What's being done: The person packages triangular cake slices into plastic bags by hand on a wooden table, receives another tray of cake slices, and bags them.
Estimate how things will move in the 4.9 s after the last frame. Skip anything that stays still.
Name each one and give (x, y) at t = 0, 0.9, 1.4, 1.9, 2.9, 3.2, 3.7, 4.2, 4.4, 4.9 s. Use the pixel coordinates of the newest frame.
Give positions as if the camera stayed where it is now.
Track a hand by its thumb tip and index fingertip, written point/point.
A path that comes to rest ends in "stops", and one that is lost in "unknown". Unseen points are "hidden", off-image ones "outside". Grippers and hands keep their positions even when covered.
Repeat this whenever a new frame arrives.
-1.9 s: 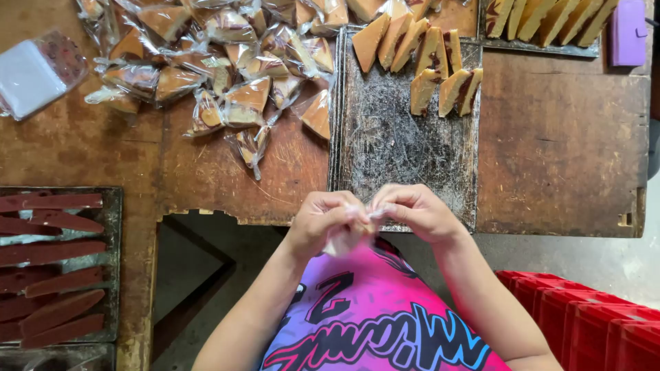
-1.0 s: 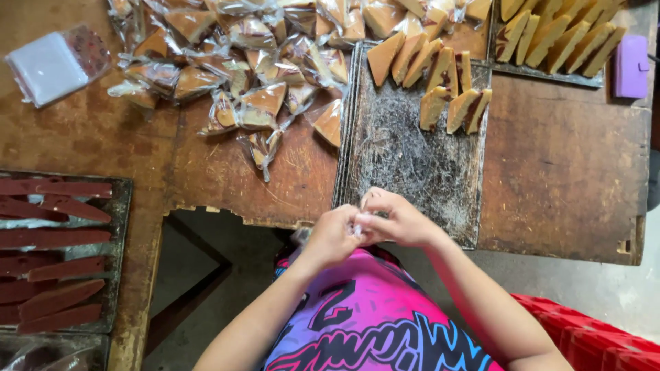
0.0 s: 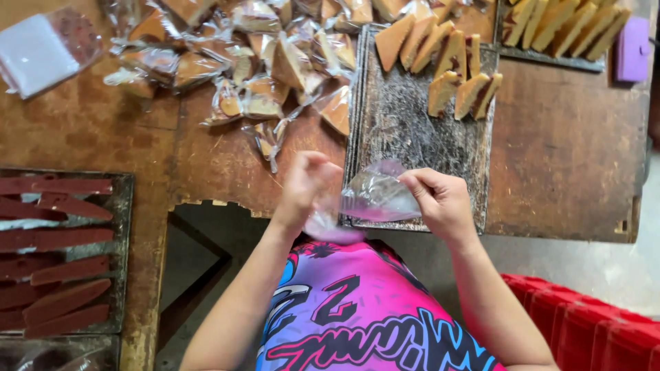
triangular cake slice: (441, 93) (441, 93) (441, 93) (441, 93) (384, 191) (385, 217) (410, 217) (395, 205) (386, 232) (376, 221)
bunch of clear plastic bags: (330, 225) (328, 208) (327, 198) (294, 225) (350, 223) (304, 171) (362, 232) (357, 240) (330, 200) (317, 229)
clear plastic bag: (379, 194) (396, 188) (398, 183) (358, 211) (386, 191) (384, 208) (409, 212) (392, 208) (384, 230) (373, 218)
left hand: (330, 171)/(325, 164) (386, 211)/(378, 207) (381, 207)/(398, 202) (341, 209)/(349, 185) (383, 198)/(406, 164) (372, 208)/(368, 191) (383, 207)/(379, 212) (379, 207)/(380, 206) (378, 214)/(392, 185) (380, 223)/(377, 213)
right hand: (407, 180)/(404, 178) (390, 217)/(388, 207) (411, 177)/(411, 150) (375, 226)/(364, 209) (388, 217)/(397, 183) (394, 207)/(407, 211) (411, 205)/(395, 191) (404, 229)/(405, 225) (379, 210)/(381, 208) (373, 209)/(379, 209)

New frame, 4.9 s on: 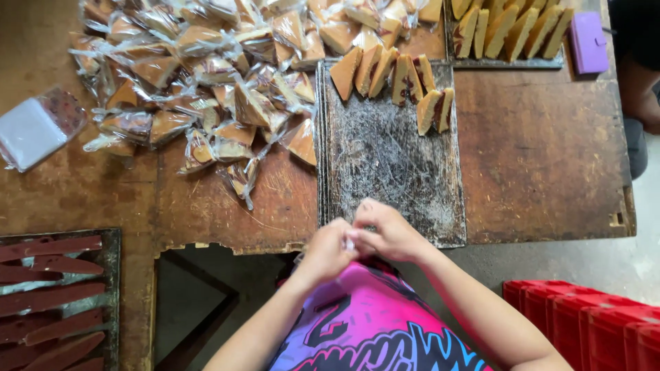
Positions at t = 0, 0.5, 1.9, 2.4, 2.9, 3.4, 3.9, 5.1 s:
triangular cake slice: (356, 245) (286, 153) (253, 138) stops
triangular cake slice: (427, 111) (427, 111) (427, 111) (427, 111) (427, 111) (399, 166) (365, 229) (358, 254)
bunch of clear plastic bags: (299, 263) (308, 240) (311, 233) (288, 232) (269, 263) (308, 252) (266, 228) (298, 241)
clear plastic bag: (353, 243) (282, 153) hidden hidden hidden hidden hidden hidden
clear plastic bag: hidden hidden (374, 212) (367, 217) (337, 235) (365, 222) (363, 224) (356, 253)
left hand: (361, 247)/(356, 237) (275, 202)/(283, 213) (372, 230)/(353, 231) (347, 231)/(357, 209) (316, 245)/(321, 217) (349, 223)/(354, 200) (353, 237)/(345, 211) (353, 250)/(362, 233)
right hand: (351, 234)/(358, 233) (321, 218)/(323, 204) (373, 224)/(369, 219) (386, 217)/(384, 184) (378, 193)/(369, 170) (408, 187)/(416, 173) (381, 236)/(387, 233) (357, 260)/(358, 253)

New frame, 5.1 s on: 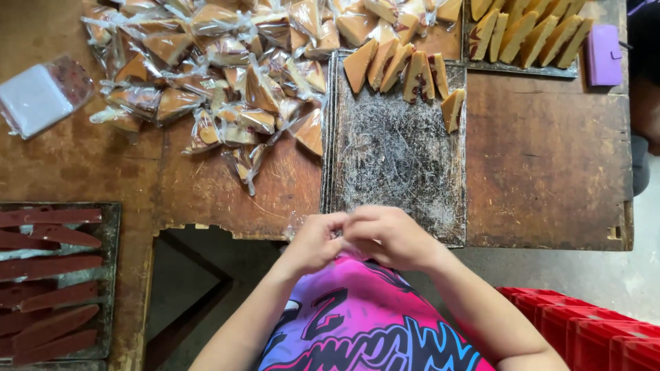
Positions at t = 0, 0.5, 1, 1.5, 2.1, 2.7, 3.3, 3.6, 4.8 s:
triangular cake slice: (353, 243) (344, 237) (279, 208) (279, 177) stops
triangular cake slice: (453, 109) (453, 109) (453, 109) (453, 109) (453, 109) (453, 109) (453, 109) (453, 109) (385, 212)
bunch of clear plastic bags: (295, 227) (288, 246) (248, 244) (280, 246) (304, 234) (324, 239) (314, 210) (285, 223) (322, 205)
clear plastic bag: (351, 241) (341, 233) (257, 208) hidden hidden hidden hidden hidden hidden
clear plastic bag: hidden hidden hidden hidden (365, 233) (395, 234) (367, 191) (349, 213) (365, 199)
left hand: (348, 238)/(358, 223) (346, 235)/(342, 230) (248, 199)/(247, 194) (284, 211)/(270, 214) (354, 233)/(352, 232) (375, 231)/(372, 231) (361, 212)/(357, 213) (324, 205)/(324, 207) (372, 216)/(382, 188)
right hand: (351, 247)/(352, 240) (340, 230)/(342, 229) (271, 221)/(267, 204) (301, 228)/(303, 231) (378, 219)/(378, 215) (393, 203)/(391, 198) (376, 219)/(378, 205) (365, 207)/(361, 197) (384, 225)/(383, 212)

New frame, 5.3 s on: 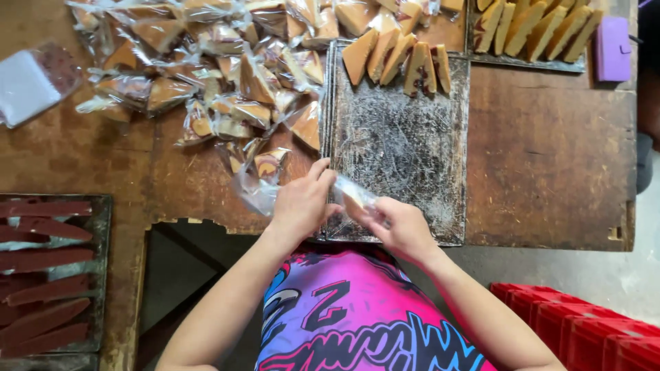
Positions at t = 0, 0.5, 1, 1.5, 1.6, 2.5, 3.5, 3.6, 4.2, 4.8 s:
triangular cake slice: (356, 206) (346, 147) (350, 224) (345, 220) (343, 208) (262, 56) stops
bunch of clear plastic bags: (256, 192) (283, 197) (357, 260) (277, 206) (276, 198) (306, 228) (290, 221) (288, 222) (261, 203) (317, 230)
clear plastic bag: (353, 200) (348, 158) (347, 220) (344, 218) (341, 200) hidden hidden hidden hidden hidden
clear plastic bag: hidden hidden hidden hidden hidden hidden (372, 230) (373, 228) (342, 207) (353, 217)
left hand: (339, 214)/(338, 185) (351, 211)/(348, 212) (337, 208)/(344, 214) (341, 213)/(344, 201) (340, 210)/(342, 203) (291, 196)/(286, 184) (350, 219)/(348, 216) (350, 220)/(346, 224) (323, 194)/(314, 203) (371, 236)/(378, 214)
right hand: (366, 219)/(378, 217) (386, 189)/(379, 201) (370, 212)/(366, 214) (338, 197)/(338, 207) (349, 197)/(341, 200) (310, 215)/(317, 210) (368, 202)/(364, 199) (366, 205)/(363, 202) (359, 210)/(357, 203) (351, 243)/(339, 229)

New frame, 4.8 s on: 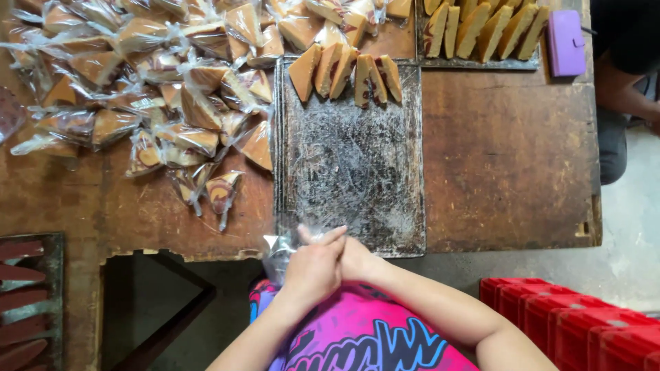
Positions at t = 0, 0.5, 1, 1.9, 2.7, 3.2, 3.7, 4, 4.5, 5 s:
triangular cake slice: (391, 78) (394, 86) (341, 230) (306, 185) (337, 251) (339, 249) (353, 260) (223, 85) stops
bunch of clear plastic bags: (276, 256) (237, 261) (304, 263) (240, 238) (272, 260) (277, 268) (257, 283) (317, 269) (315, 283) (273, 269)
clear plastic bag: (315, 239) (306, 236) (338, 229) (311, 196) (335, 254) (337, 252) (349, 263) hidden hidden hidden
left hand: (332, 259)/(340, 235) (284, 250)/(285, 223) (333, 235)/(343, 208) (316, 233)/(312, 234) (337, 254)/(335, 222) (334, 245)/(330, 240) (334, 267)/(330, 266) (294, 245)/(286, 232) (327, 245)/(328, 240) (331, 248)/(328, 237)
right hand: (314, 266)/(303, 251) (388, 78)/(399, 71) (353, 249)/(343, 230) (350, 221)/(342, 228) (335, 254)/(333, 247) (331, 243)/(335, 239) (337, 236)/(329, 231) (318, 276)/(319, 254) (355, 225)/(351, 220) (358, 232)/(352, 226)

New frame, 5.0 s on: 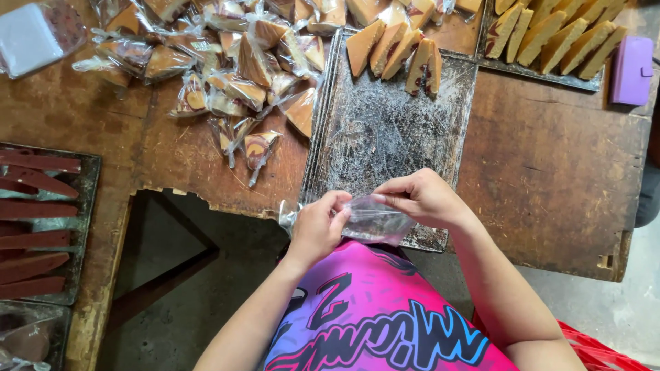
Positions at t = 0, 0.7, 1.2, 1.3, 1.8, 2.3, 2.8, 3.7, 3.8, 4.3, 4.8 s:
triangular cake slice: (434, 69) (434, 69) (434, 69) (434, 69) (430, 143) (373, 198) (365, 241) (352, 234) (360, 227) (342, 219) (345, 256)
bunch of clear plastic bags: (289, 218) (291, 216) (273, 219) (272, 223) (299, 214) (314, 209) (294, 203) (343, 257) (342, 259) (285, 223) (271, 236)
clear plastic bag: (373, 220) (339, 182) (347, 203) (337, 204) (364, 203) (361, 195) (364, 233) (356, 225) (358, 220) (347, 219) (347, 250)
left hand: (348, 210)/(347, 200) (355, 212)/(336, 218) (329, 212)/(340, 191) (316, 215)/(322, 190) (347, 217)/(360, 189) (372, 223)/(390, 197) (348, 235)/(343, 225) (345, 212)/(356, 222) (352, 211)/(356, 216) (355, 221)/(356, 207) (337, 224)/(334, 224)
right hand: (378, 200)/(374, 194) (366, 193)/(363, 196) (375, 199)/(366, 177) (409, 117)/(408, 101) (438, 153)/(432, 131) (389, 241)/(388, 201) (385, 235)/(384, 234) (394, 213)/(382, 218) (381, 214)/(378, 218) (353, 205)/(353, 212) (343, 216)/(337, 224)

